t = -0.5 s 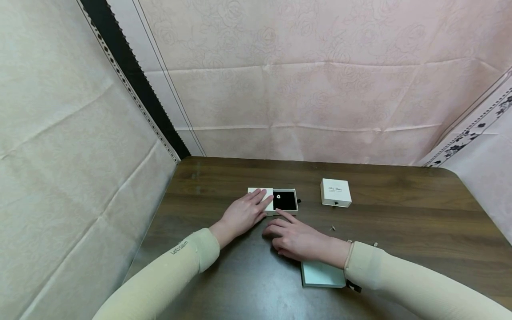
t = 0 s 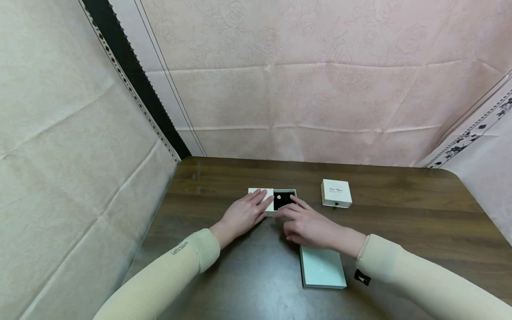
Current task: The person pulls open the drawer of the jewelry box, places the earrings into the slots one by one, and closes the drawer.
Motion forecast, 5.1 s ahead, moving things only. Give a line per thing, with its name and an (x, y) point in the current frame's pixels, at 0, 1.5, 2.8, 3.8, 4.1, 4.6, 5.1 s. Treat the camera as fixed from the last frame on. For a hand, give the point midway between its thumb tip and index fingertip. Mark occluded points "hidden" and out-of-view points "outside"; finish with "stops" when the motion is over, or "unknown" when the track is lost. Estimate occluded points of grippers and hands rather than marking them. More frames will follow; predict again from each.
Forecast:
right hand: (288, 237) (288, 198) (286, 198) (286, 196) (286, 195) (291, 192) (300, 198)

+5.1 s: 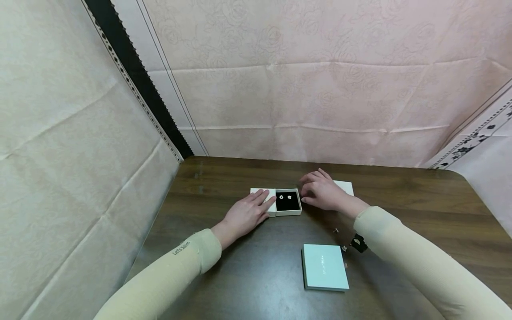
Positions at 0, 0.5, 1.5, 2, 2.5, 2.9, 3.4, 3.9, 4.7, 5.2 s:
white jewelry box with sliding drawer: (277, 202) (277, 202) (275, 202) (275, 203) (273, 204) (272, 204) (270, 203) (266, 202) stops
right hand: (302, 199) (302, 202) (299, 204) (294, 204) (288, 204) (287, 204) (282, 203) (276, 203) (287, 200) (309, 201)

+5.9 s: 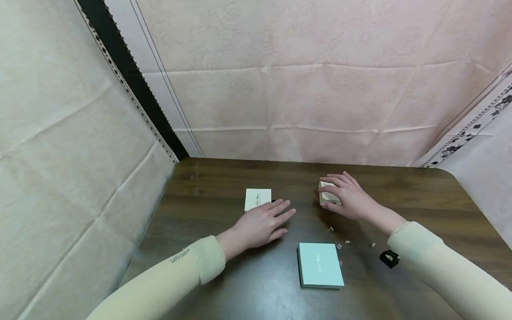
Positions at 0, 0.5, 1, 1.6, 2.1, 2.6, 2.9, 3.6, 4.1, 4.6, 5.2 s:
mint green jewelry box: (321, 265) (321, 265) (321, 265) (322, 265) (319, 261) (313, 252) (311, 249) (309, 242) (308, 238) (306, 234) (304, 227)
left hand: (289, 221) (304, 244) (318, 267) (322, 276) (318, 272) (312, 262) (310, 258) (308, 250) (306, 246) (305, 242) (304, 235)
right hand: (319, 198) (320, 200) (320, 201) (319, 212) (321, 212) (321, 211) (323, 211) (323, 211) (324, 211) (319, 206) (315, 198)

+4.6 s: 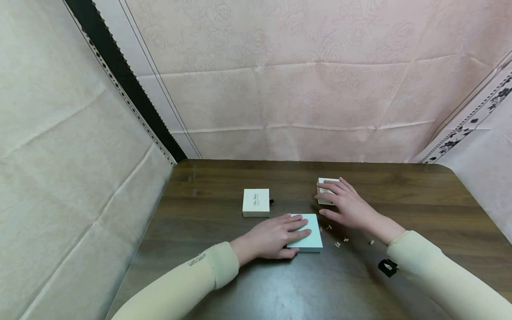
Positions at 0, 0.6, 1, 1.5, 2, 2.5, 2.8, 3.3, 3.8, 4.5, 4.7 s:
mint green jewelry box: (304, 233) (302, 226) (302, 220) (302, 214) (303, 209) stops
left hand: (303, 241) (302, 234) (301, 228) (302, 220) (302, 214) (303, 212) (303, 212) (304, 212) (305, 213) (295, 224) (293, 227)
right hand: (317, 205) (313, 197) (320, 196) (326, 199) (327, 201) unknown

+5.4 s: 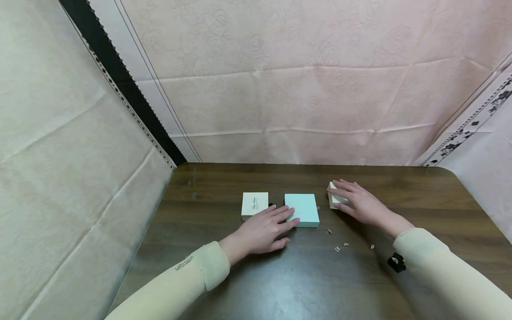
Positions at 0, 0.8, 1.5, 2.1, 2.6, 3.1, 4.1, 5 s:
white jewelry box with black pull tab: (340, 196) (366, 202) (370, 204) (378, 202) stops
right hand: (330, 199) (356, 204) (357, 206) (332, 206) (322, 206) (320, 207) (317, 209) (325, 209)

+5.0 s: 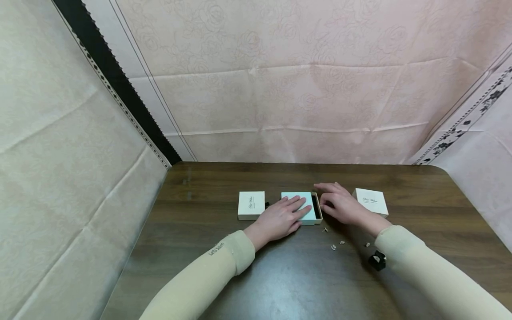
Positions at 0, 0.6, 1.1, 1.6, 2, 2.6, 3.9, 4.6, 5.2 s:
right hand: (321, 208) (332, 207) (335, 207) (340, 208) (339, 208) (340, 206) (329, 226) (326, 228) (327, 231)

